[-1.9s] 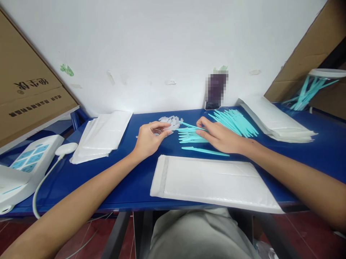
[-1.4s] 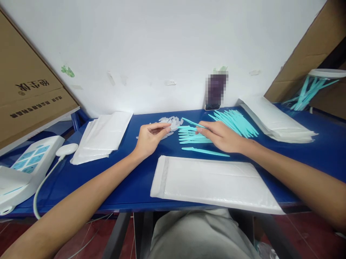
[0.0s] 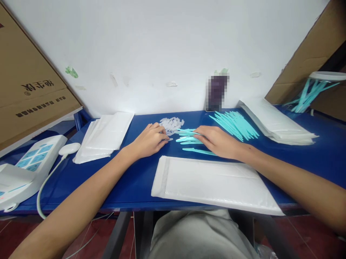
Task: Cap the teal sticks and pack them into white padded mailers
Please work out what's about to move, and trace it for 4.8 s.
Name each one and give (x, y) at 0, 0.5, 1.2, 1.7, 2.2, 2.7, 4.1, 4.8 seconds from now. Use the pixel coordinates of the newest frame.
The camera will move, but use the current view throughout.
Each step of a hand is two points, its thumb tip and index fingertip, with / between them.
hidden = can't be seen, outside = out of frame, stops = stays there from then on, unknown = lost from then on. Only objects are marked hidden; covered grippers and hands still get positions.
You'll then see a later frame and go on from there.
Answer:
bunch of teal sticks: (191, 133) (194, 125) (194, 124) (194, 124) (191, 128) (192, 128) (191, 133) (190, 133)
clear plastic cap: (168, 135) (171, 132) (173, 127) (174, 128) (172, 131) hidden hidden hidden
left hand: (167, 141)/(169, 142) (169, 135)/(172, 135) (174, 127)/(171, 127) (176, 130)/(173, 129) (183, 137)/(180, 132) (177, 133)/(176, 142) (166, 136)/(174, 130) (173, 130)/(170, 124)
right hand: (194, 136)/(196, 141) (197, 130)/(200, 137) (199, 127)/(201, 134) (199, 128)/(198, 134) (196, 132)/(190, 135) (197, 132)/(192, 134) (196, 132)/(199, 138) (195, 133)/(198, 139)

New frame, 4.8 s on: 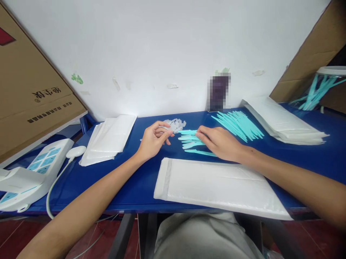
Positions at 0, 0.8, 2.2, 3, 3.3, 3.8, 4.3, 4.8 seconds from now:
bunch of teal sticks: (192, 135) (190, 138) (198, 156) stops
bunch of teal sticks: hidden hidden (197, 143) (199, 144) (194, 129) (193, 132) (192, 136) (192, 136)
left hand: (175, 132)/(172, 126) (177, 133)/(181, 132) (166, 138)/(165, 133) (166, 138)/(166, 139) (167, 133)/(169, 130) (173, 130)/(173, 128) (175, 131)/(172, 130) (175, 132)/(164, 134)
right hand: (197, 134)/(200, 140) (193, 138)/(196, 142) (204, 148)/(206, 152) (202, 145)/(206, 146) (201, 131)/(197, 131) (199, 133)/(195, 132) (198, 135)/(194, 134) (197, 136)/(193, 135)

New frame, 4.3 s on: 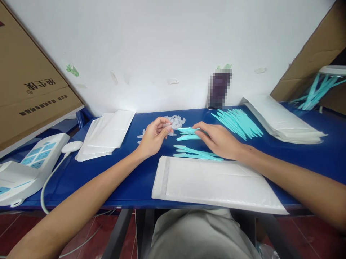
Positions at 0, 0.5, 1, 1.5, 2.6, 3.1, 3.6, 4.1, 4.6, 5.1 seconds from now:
bunch of teal sticks: (190, 132) (190, 133) (189, 136) (189, 136) (187, 135) (190, 132) (190, 133) (192, 127) stops
left hand: (173, 127)/(170, 126) (174, 128)/(162, 130) (171, 125)/(167, 125) (173, 124)/(165, 121) (171, 124)/(176, 121) (161, 120)/(164, 134) (157, 121)/(158, 134) (166, 125)/(169, 127) (171, 125)/(171, 123) (176, 130)/(175, 131)
right hand: (197, 132)/(192, 130) (196, 133)/(191, 132) (194, 136)/(189, 135) (195, 135)/(189, 134) (194, 136)/(189, 135) (196, 133)/(193, 134) (195, 135)/(197, 141) (198, 130)/(195, 132) (200, 128)/(193, 129) (199, 129)/(192, 129)

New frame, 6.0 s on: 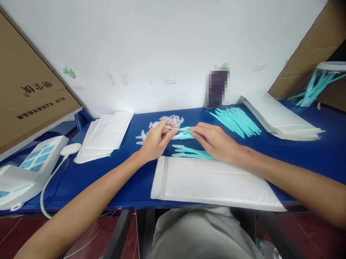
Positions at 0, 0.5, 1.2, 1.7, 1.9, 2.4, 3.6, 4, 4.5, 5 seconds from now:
bunch of teal sticks: (188, 131) (189, 134) (195, 147) (195, 147) (195, 147) (195, 147) (195, 147) hidden hidden hidden
bunch of teal sticks: hidden hidden (195, 136) (196, 139) (197, 139) (192, 125) (191, 124) (191, 130) (190, 130) (191, 134)
left hand: (177, 130)/(176, 130) (168, 129)/(169, 131) (168, 138)/(170, 139) (168, 137)/(169, 137) (167, 137)/(167, 138) (168, 127)/(170, 125) (169, 126)/(172, 121) (168, 135)/(169, 134) (174, 135)/(175, 134) (171, 131)/(172, 131)
right hand: (193, 134)/(188, 137) (195, 137)/(192, 142) (198, 137)/(199, 137) (201, 141)/(204, 141) (202, 141)/(207, 142) (198, 128)/(200, 132) (198, 126)/(197, 128) (196, 133)/(197, 136) (198, 130)/(197, 132) (199, 132)/(196, 132)

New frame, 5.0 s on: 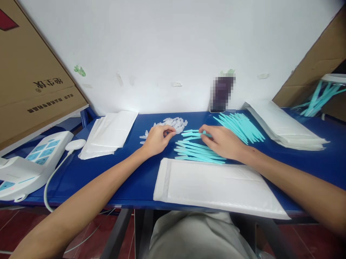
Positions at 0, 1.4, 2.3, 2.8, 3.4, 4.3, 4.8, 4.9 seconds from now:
bunch of teal sticks: (195, 137) (198, 146) (198, 146) (198, 146) (198, 146) hidden hidden hidden
bunch of teal sticks: (198, 132) (198, 132) (202, 132) (200, 126) (199, 125) (196, 127) stops
left hand: (175, 133)/(176, 133) (182, 142)/(183, 144) (173, 136)/(178, 129) (173, 135)/(182, 131) (173, 141)/(175, 140) (167, 139)/(176, 135) (164, 138)/(171, 138) (160, 135)/(171, 132)
right hand: (203, 135)/(200, 136) (203, 135)/(197, 128) (208, 137)/(205, 137) (208, 129)/(204, 130) (206, 128)/(201, 128) (203, 131)/(199, 128) stops

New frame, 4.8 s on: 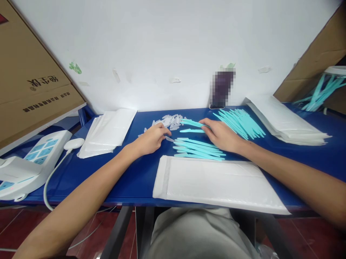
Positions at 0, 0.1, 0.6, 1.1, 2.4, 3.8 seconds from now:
clear plastic cap: (169, 139) (169, 139) (169, 139) (169, 139) (176, 127) hidden
left hand: (163, 136)/(170, 136) (159, 133)/(170, 129) (166, 133)/(172, 134) (169, 142)/(173, 136) (178, 128)/(176, 127) (166, 123)/(171, 120)

